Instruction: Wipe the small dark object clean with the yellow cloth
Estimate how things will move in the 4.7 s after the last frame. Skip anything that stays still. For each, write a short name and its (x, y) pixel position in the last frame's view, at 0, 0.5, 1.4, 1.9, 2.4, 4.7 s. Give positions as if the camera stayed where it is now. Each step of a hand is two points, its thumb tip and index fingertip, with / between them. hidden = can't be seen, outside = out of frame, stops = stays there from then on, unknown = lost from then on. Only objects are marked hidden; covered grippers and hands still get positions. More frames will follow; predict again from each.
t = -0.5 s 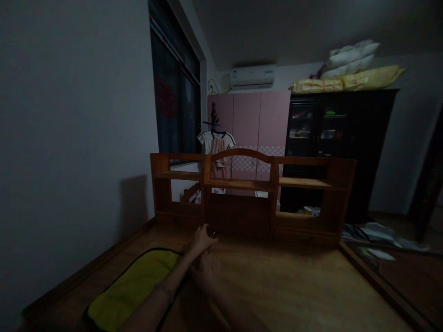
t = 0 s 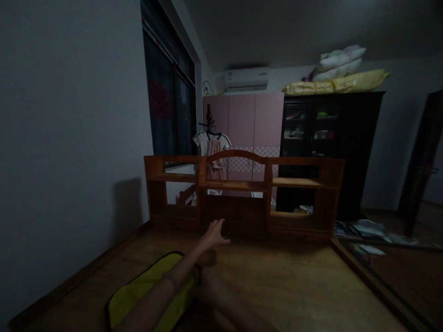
small dark glass object: (224, 231) (253, 248) (265, 260) (265, 257) (255, 244) (265, 257)
yellow cloth with dark trim: (217, 275) (306, 267) (290, 266) (289, 273) hidden (252, 295)
left hand: (229, 242)/(226, 221) (255, 256)/(249, 235) (272, 276)/(260, 246) (272, 275)/(264, 245) (264, 254)/(251, 236) (266, 277)/(267, 244)

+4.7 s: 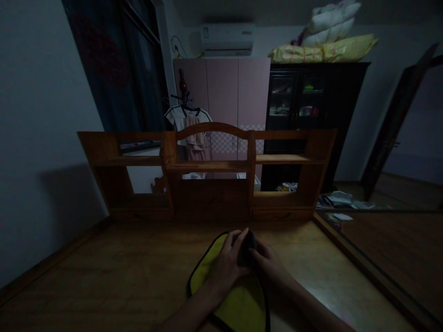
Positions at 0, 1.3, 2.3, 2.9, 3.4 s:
left hand: (248, 267)/(249, 231) (248, 264)/(247, 234) (250, 266)/(249, 232) (249, 267)/(250, 237) (241, 273)/(256, 240)
right hand: (250, 249)/(246, 237) (250, 255)/(244, 238) stops

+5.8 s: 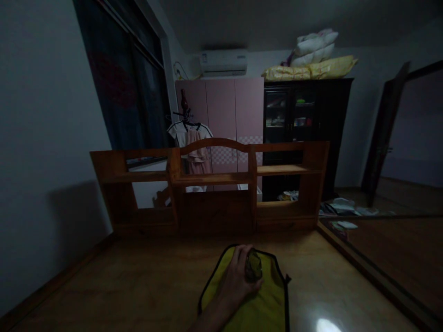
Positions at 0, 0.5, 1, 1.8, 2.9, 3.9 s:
yellow cloth with dark trim: (246, 295) (245, 281) (247, 280) (241, 289) (244, 295) (249, 300)

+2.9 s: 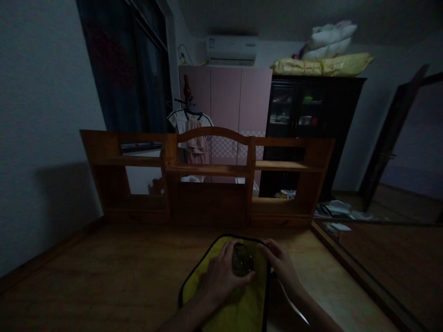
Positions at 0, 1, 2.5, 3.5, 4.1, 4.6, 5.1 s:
small dark glass object: (242, 260) (244, 264) (248, 270) stops
left hand: (252, 274)/(241, 242) (251, 281)/(246, 247) (251, 290)/(251, 251) (244, 292)/(258, 254) (247, 292)/(256, 250) (251, 293)/(254, 248) (247, 291)/(256, 251)
right hand: (262, 245)/(261, 250) (258, 257)/(252, 259) (255, 263)/(253, 248) (250, 267)/(245, 253) (253, 263)/(246, 256) (249, 278)/(242, 254) (250, 275)/(244, 253)

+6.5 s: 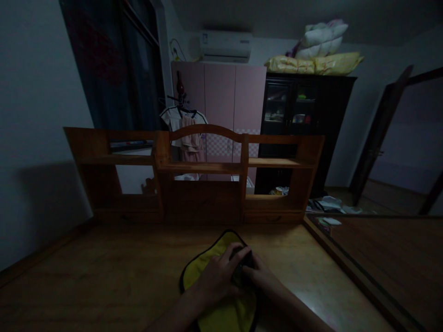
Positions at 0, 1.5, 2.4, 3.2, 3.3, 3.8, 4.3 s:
left hand: (240, 290)/(250, 248) (243, 290)/(250, 249) (240, 284)/(247, 245) (242, 280)/(243, 241) (241, 278)/(242, 240) (243, 280)/(242, 241) (245, 285)/(243, 243)
right hand: (243, 271)/(237, 252) (243, 270)/(237, 252) (242, 258)/(238, 248) (243, 256)/(245, 244) (244, 254)/(246, 244) (247, 263)/(241, 244) (247, 257)/(240, 258)

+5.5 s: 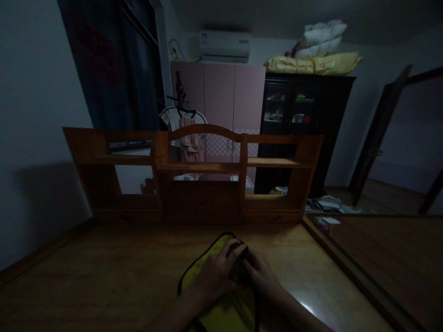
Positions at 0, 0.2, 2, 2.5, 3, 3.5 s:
left hand: (237, 283)/(246, 246) (239, 282)/(244, 243) (239, 280)/(243, 243) (236, 284)/(249, 248) (235, 283)/(246, 246) (239, 273)/(238, 237)
right hand: (242, 260)/(237, 248) (244, 254)/(239, 260) unknown

